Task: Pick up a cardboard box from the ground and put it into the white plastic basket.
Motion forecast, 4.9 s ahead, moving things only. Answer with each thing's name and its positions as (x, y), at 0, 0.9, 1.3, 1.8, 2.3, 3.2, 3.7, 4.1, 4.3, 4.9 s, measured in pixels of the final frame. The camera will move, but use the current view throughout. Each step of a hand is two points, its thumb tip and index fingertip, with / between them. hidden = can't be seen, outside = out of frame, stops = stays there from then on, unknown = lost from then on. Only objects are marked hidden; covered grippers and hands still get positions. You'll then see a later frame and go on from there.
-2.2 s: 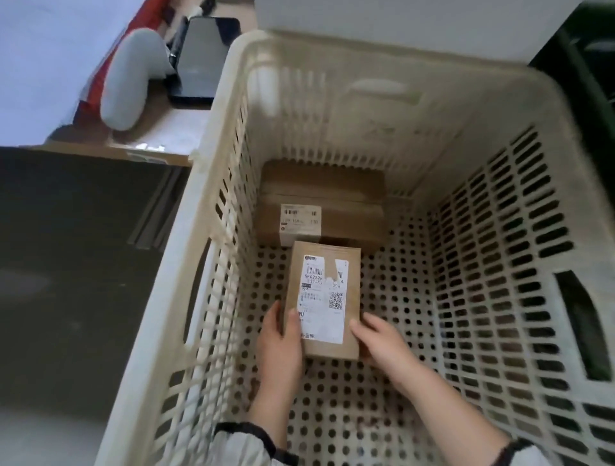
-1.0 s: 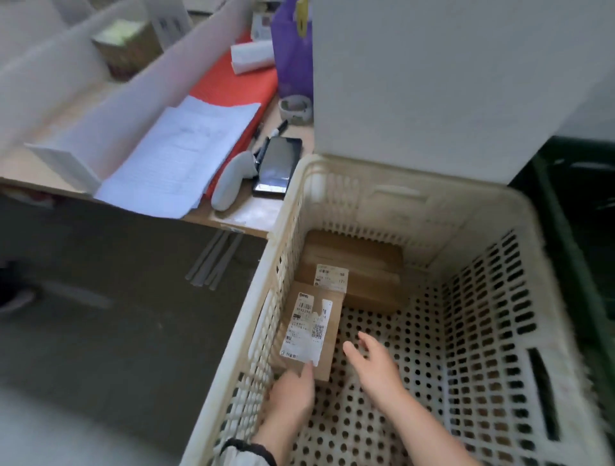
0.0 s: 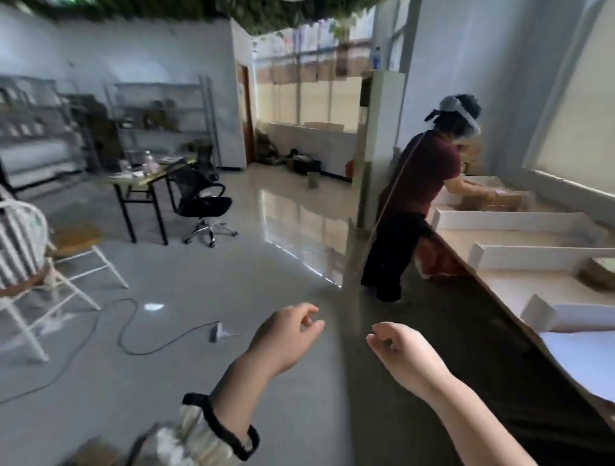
left hand: (322, 320)/(319, 307) outside outside outside outside outside outside outside outside outside
right hand: (369, 335)/(376, 341) outside outside outside outside outside outside outside outside outside

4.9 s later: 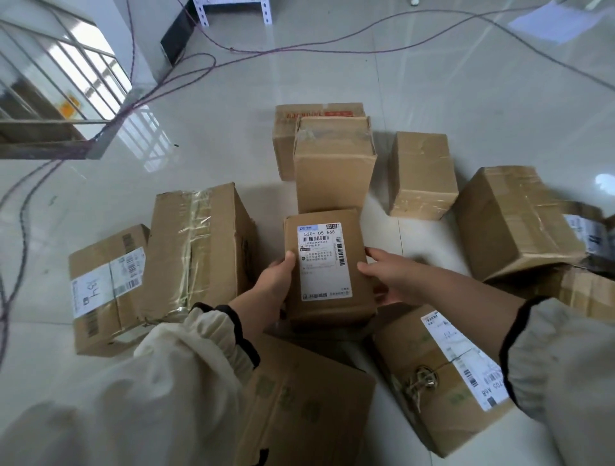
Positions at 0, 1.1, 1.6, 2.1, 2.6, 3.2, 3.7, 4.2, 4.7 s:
cardboard box with blue-marked label: (327, 266) outside hidden hidden hidden hidden hidden hidden hidden

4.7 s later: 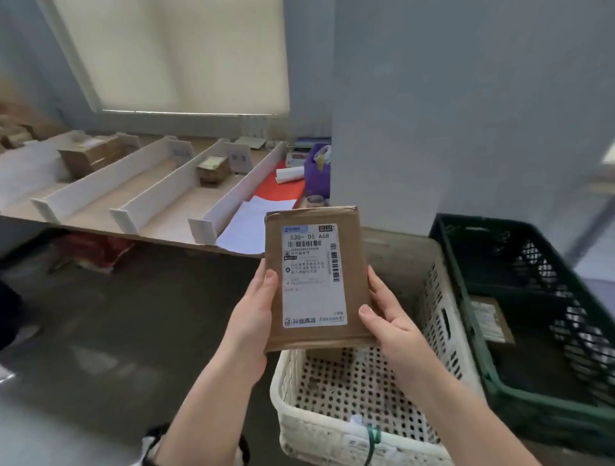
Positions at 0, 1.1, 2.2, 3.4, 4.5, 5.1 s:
cardboard box with blue-marked label: (316, 278) (383, 294) (370, 326) hidden hidden hidden
left hand: (271, 268)/(278, 253) (362, 291)/(363, 295) (355, 324)/(347, 315) (135, 350)/(138, 338) unknown
right hand: (360, 305)/(363, 265) (400, 307)/(405, 294) (385, 341)/(393, 331) (216, 309)/(207, 299) unknown

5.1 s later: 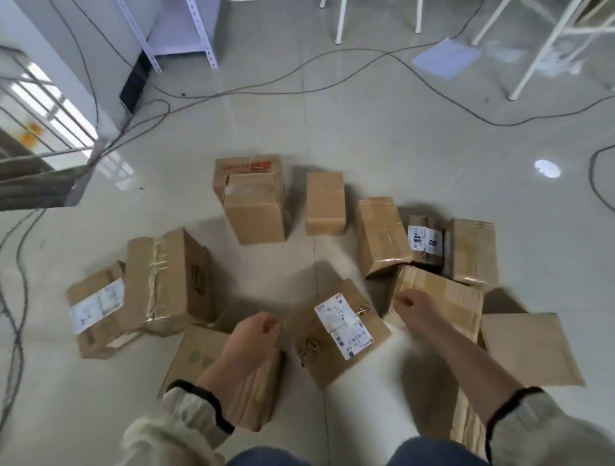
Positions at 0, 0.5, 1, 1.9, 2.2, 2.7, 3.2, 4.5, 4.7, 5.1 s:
flat cardboard box with frayed tape and handwritten label: (336, 331) (334, 338) (321, 349) (315, 347) (310, 349) (310, 350) (307, 340) outside hidden hidden
left hand: (277, 325)/(277, 328) (286, 335)/(286, 333) (295, 318)/(292, 297) (269, 324)/(264, 326) (283, 331)/(278, 330) (270, 331)/(253, 351) (269, 326)/(263, 312) (162, 123)/(180, 123) unknown
right hand: (396, 308)/(392, 316) (356, 307)/(357, 307) (353, 327)/(357, 320) (344, 347)/(356, 357) (338, 357)/(341, 365) (339, 315)/(338, 302) (342, 337)/(346, 322) (440, 122)/(414, 109) unknown

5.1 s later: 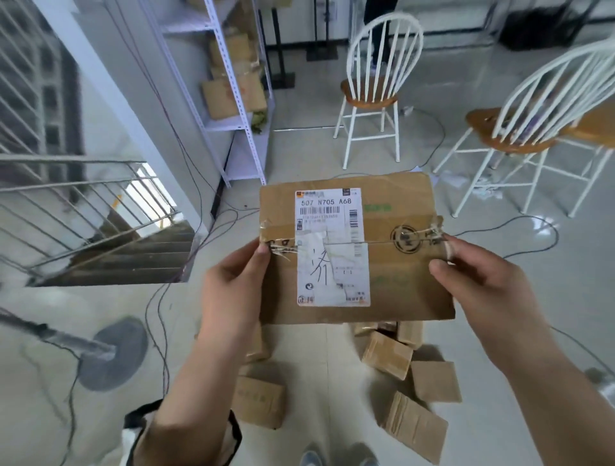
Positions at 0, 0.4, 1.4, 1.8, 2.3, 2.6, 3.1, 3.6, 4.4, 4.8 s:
flat cardboard box with frayed tape and handwritten label: (353, 248) (387, 198) hidden hidden hidden hidden hidden hidden hidden hidden
left hand: (265, 241)/(276, 241) (274, 180)/(287, 180) unknown
right hand: (430, 264)/(414, 245) (486, 217)/(469, 194) unknown

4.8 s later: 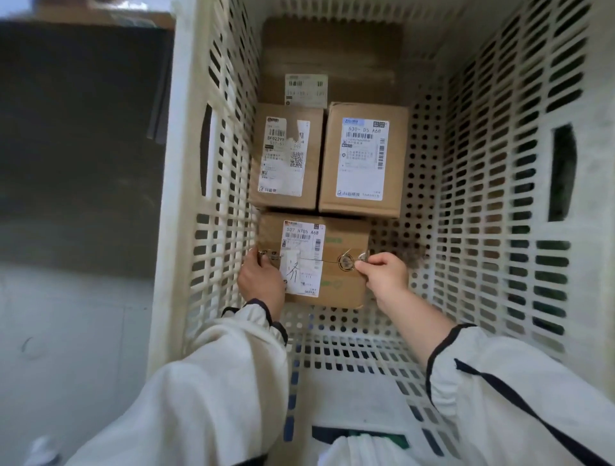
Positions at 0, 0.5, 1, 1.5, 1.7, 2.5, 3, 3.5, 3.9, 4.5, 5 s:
flat cardboard box with frayed tape and handwritten label: (313, 260) (312, 266) (310, 284) (310, 284) hidden hidden hidden hidden hidden hidden hidden
left hand: (260, 257)/(255, 248) (267, 256)/(252, 247) (85, 53)/(154, 83) unknown
right hand: (354, 263)/(364, 261) (358, 250)/(373, 237) (317, 172)/(360, 46) unknown

